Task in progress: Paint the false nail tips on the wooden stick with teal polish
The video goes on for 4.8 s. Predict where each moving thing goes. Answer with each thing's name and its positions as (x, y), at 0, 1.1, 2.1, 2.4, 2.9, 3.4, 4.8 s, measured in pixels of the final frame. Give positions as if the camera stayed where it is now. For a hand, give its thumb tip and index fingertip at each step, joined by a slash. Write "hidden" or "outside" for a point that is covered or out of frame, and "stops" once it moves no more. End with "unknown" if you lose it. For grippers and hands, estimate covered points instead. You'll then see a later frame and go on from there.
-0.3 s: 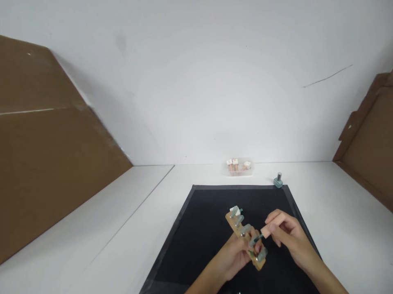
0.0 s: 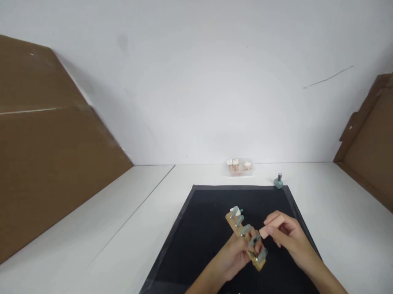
right hand: (267, 226)/(269, 238) (272, 223)/(271, 235) (267, 224)/(265, 229) (266, 226)/(265, 230) (266, 225)/(267, 229) (271, 221)/(271, 230) (269, 225)/(266, 230)

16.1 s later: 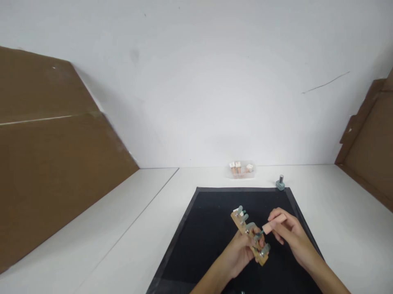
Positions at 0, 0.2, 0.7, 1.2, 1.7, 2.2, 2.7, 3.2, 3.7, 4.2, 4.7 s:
wooden stick with false nail tips: (249, 238) (249, 238) (249, 238) (248, 237) (247, 239) (247, 236) (248, 237) (247, 237) (247, 237) (247, 233) (242, 224)
polish brush with pink handle: (273, 224) (273, 224) (274, 224) (272, 226) (275, 222) (272, 226) (273, 225) (274, 224) (276, 222) (273, 220) (273, 214)
left hand: (256, 242)/(256, 234) (257, 242)/(257, 233) (255, 244)/(257, 234) (255, 242)/(255, 235) (254, 243)/(255, 236) (255, 242)/(256, 235) (255, 243)/(255, 235) (255, 243)/(255, 236) (254, 241)/(254, 233) (254, 238)/(253, 230) (249, 226)/(246, 219)
right hand: (270, 219)/(269, 223) (269, 219)/(269, 222) (267, 220)/(271, 222) (269, 222)/(269, 225) (269, 218)/(272, 221) (271, 223)/(269, 225) (270, 221)/(270, 225) (268, 222)/(271, 225) (274, 218)/(272, 220) (271, 219)/(268, 217) (274, 211)/(267, 209)

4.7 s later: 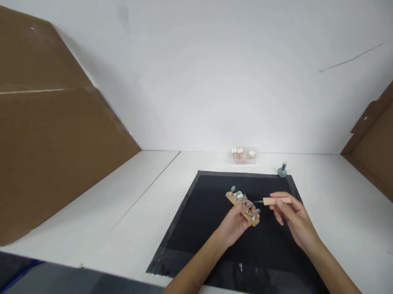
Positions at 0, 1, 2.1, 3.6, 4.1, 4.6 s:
wooden stick with false nail tips: (243, 208) (247, 213) (243, 210) (247, 215) (250, 218) (250, 220)
left hand: (250, 211)/(247, 203) (254, 217)/(252, 212) (245, 201)/(244, 202) (252, 206)/(248, 209) (255, 209)/(252, 210) (255, 213)/(252, 213)
right hand: (277, 198)/(269, 196) (266, 206)/(266, 207) (274, 202)/(272, 208) (269, 202)/(264, 202) (270, 202)/(266, 204) (272, 204)/(266, 205)

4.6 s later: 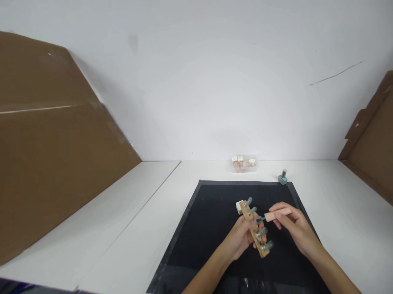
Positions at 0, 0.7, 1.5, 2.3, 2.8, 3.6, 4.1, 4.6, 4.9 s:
left hand: (260, 221)/(256, 221) (264, 226)/(260, 226) (271, 229)/(265, 234) (268, 230)/(262, 234) (267, 231)/(263, 236) (267, 230)/(261, 232) (268, 231)/(260, 230) (263, 225)/(259, 226) (257, 222)/(255, 223)
right hand: (275, 210)/(269, 212) (276, 212)/(272, 216) (275, 211)/(279, 225) (275, 207)/(278, 220) (276, 207)/(280, 218) (276, 206)/(280, 217) (278, 206)/(281, 218) (280, 207)/(279, 218) (277, 209)/(273, 212)

